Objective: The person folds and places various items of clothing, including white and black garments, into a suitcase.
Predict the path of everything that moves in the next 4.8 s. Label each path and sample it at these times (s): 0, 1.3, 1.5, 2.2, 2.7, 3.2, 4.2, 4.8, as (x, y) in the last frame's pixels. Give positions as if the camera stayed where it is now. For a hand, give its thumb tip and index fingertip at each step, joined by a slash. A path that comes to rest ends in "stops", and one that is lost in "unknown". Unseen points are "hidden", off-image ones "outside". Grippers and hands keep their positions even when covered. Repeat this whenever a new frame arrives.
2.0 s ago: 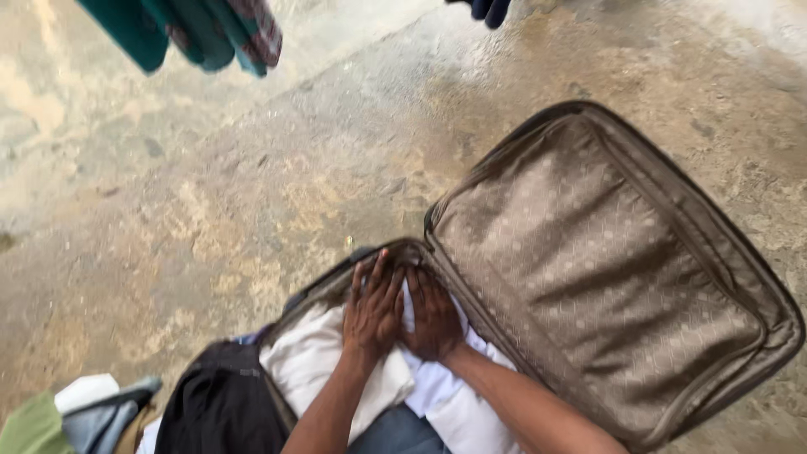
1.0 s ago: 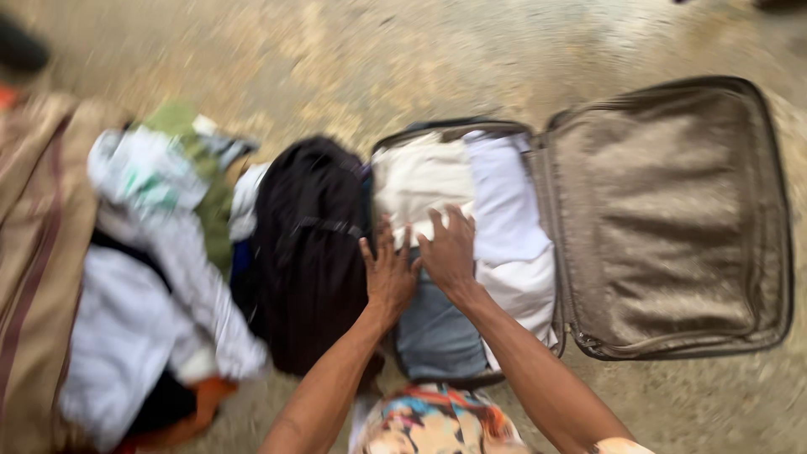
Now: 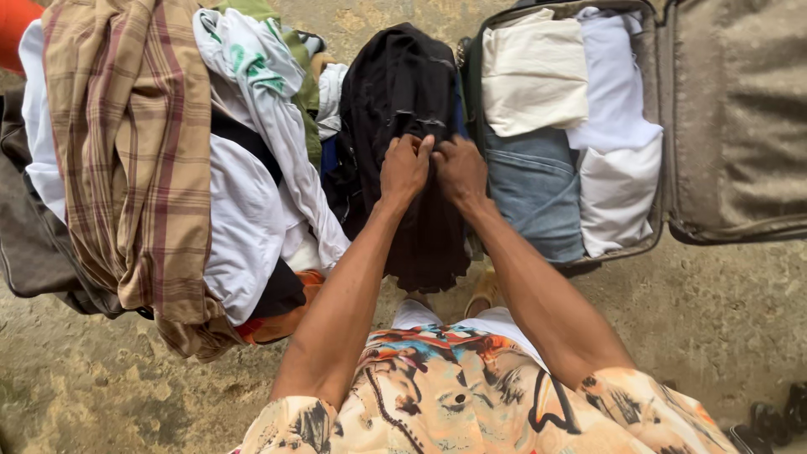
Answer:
plain black shirt: (411, 151) (565, 250) (600, 274) (571, 280) (490, 319) (495, 260) (481, 217) (567, 264)
left hand: (429, 140)/(418, 145) (609, 320)/(629, 309) (670, 346)/(695, 351) (698, 385)/(697, 349) (617, 381)/(616, 381) (544, 363)/(548, 321) (435, 204)/(438, 203) (581, 327)/(589, 293)
right hand: (435, 159)/(441, 160) (704, 367)/(721, 355) (791, 391)/(786, 373) (767, 438)/(734, 401) (579, 363)/(567, 366) (526, 295)/(520, 297) (552, 289)/(546, 288) (754, 427)/(749, 426)

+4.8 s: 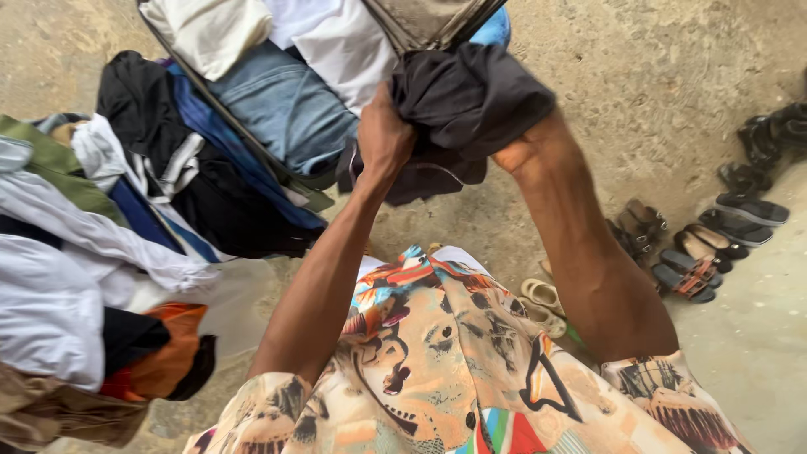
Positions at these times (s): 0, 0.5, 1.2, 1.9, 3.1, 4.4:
plain black shirt: (456, 113) (532, 72) (471, 96) (478, 132) (509, 124) (526, 121)
left hand: (418, 121)/(401, 89) (460, 73)/(478, 67) (478, 46)/(491, 55) (457, 63)/(470, 80) (527, 77)/(528, 77) (485, 86)/(488, 103)

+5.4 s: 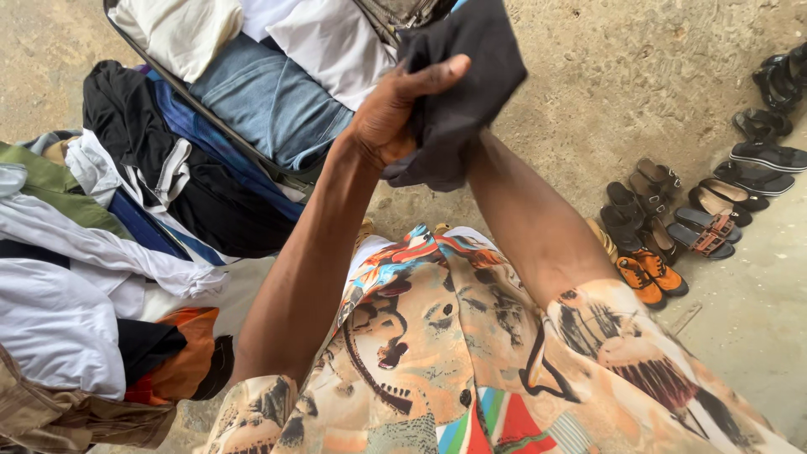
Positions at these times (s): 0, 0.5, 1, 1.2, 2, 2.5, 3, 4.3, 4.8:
plain black shirt: (462, 98) (462, 93) (457, 103) (439, 118) (427, 139) (476, 99) (486, 118) (511, 115) (502, 127)
left hand: (454, 71)/(473, 56) (383, 72)/(384, 70) (437, 26)/(448, 41) (453, 34)/(459, 42) (421, 77)/(441, 53) (437, 84)/(440, 70) (504, 37)/(510, 46) (473, 61)/(469, 70) (473, 45)/(488, 57)

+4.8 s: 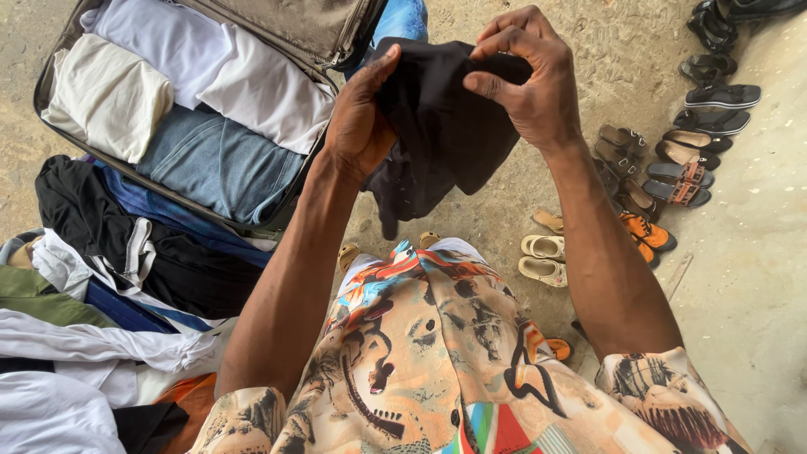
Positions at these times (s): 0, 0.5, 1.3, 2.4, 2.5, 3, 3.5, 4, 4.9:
plain black shirt: (439, 124) (434, 104) (494, 106) (460, 134) (451, 148) (428, 131) (392, 125) (455, 111) (468, 169)
left hand: (392, 50)/(410, 59) (370, 66)/(376, 71) (440, 103)/(451, 95) (447, 65)/(455, 67) (461, 58)/(468, 67) (487, 43)/(476, 39) outside (316, 24)/(321, 17) (428, 72)/(435, 75)
right hand: (462, 87)/(477, 64) (497, 37)/(500, 35) (546, 2)/(553, 5) (478, 127)/(471, 114) (486, 119)/(500, 85) (448, 151)/(444, 138) (515, 141)/(519, 131) (622, 135)/(623, 127) (573, 209)/(572, 214)

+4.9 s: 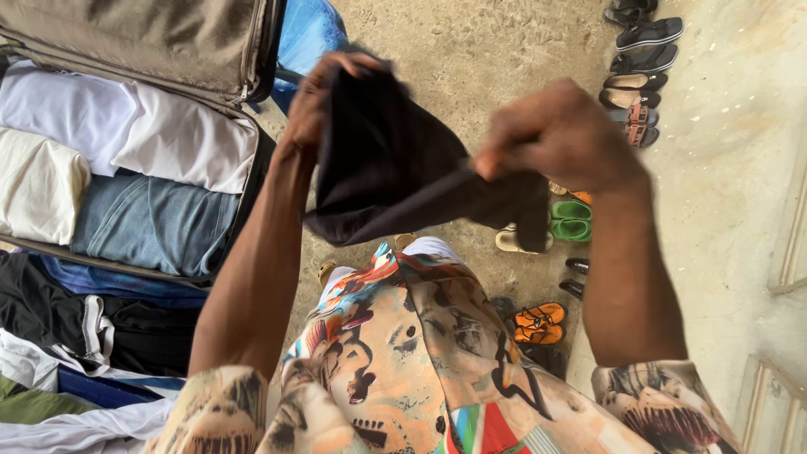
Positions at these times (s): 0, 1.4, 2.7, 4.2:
plain black shirt: (397, 161) (392, 187) (367, 114) (351, 111)
left hand: (343, 75)/(350, 77) (380, 145)/(395, 48) (315, 83)/(287, 69) (361, 172)/(341, 128)
right hand: (491, 179)/(494, 183) (396, 131)/(398, 120) (418, 30)/(415, 32) (352, 4)/outside

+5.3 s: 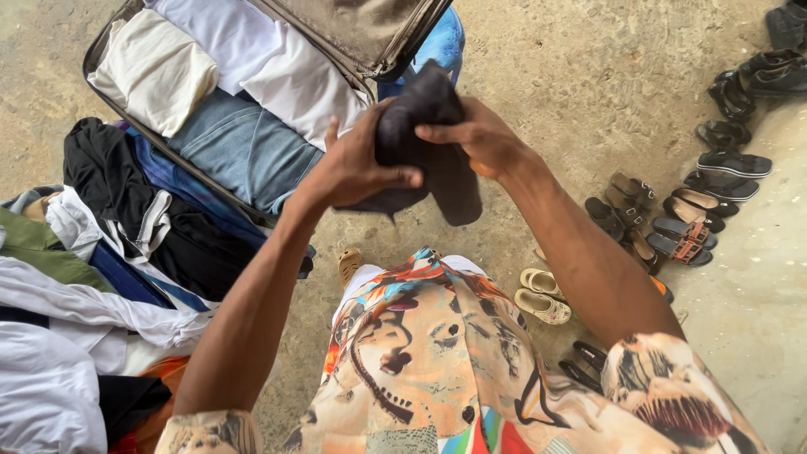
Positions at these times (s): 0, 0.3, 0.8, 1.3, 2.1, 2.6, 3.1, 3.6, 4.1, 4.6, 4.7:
plain black shirt: (422, 141) (368, 154) (301, 114) (310, 81) (342, 78) (337, 83) (327, 96) (311, 78) (297, 20) stops
black garment with white trim: (154, 217) (154, 217) (154, 217) (154, 217) (154, 217) (154, 217) (154, 217) (154, 217) (154, 217) (187, 152) (170, 153)
left hand: (410, 159)/(384, 103) (354, 149)/(345, 149) (285, 108)/(300, 115) (291, 114)/(254, 109) (371, 77)/(356, 43) (367, 74)/(346, 30) (360, 86)/(333, 42) (331, 94)/(290, 75) (304, 112)/(282, 102) (211, 174)/(208, 177) (194, 177)/(194, 180)
right hand: (422, 133)/(410, 121) (371, 86)/(375, 74) (336, 99)/(327, 108) (333, 64)/(338, 61) (356, 125)/(376, 75) (366, 150)/(380, 98) (367, 170)/(386, 123) (377, 154)/(378, 122) (277, 81)/(268, 61) (239, 176)/(232, 146) (233, 170)/(229, 148)

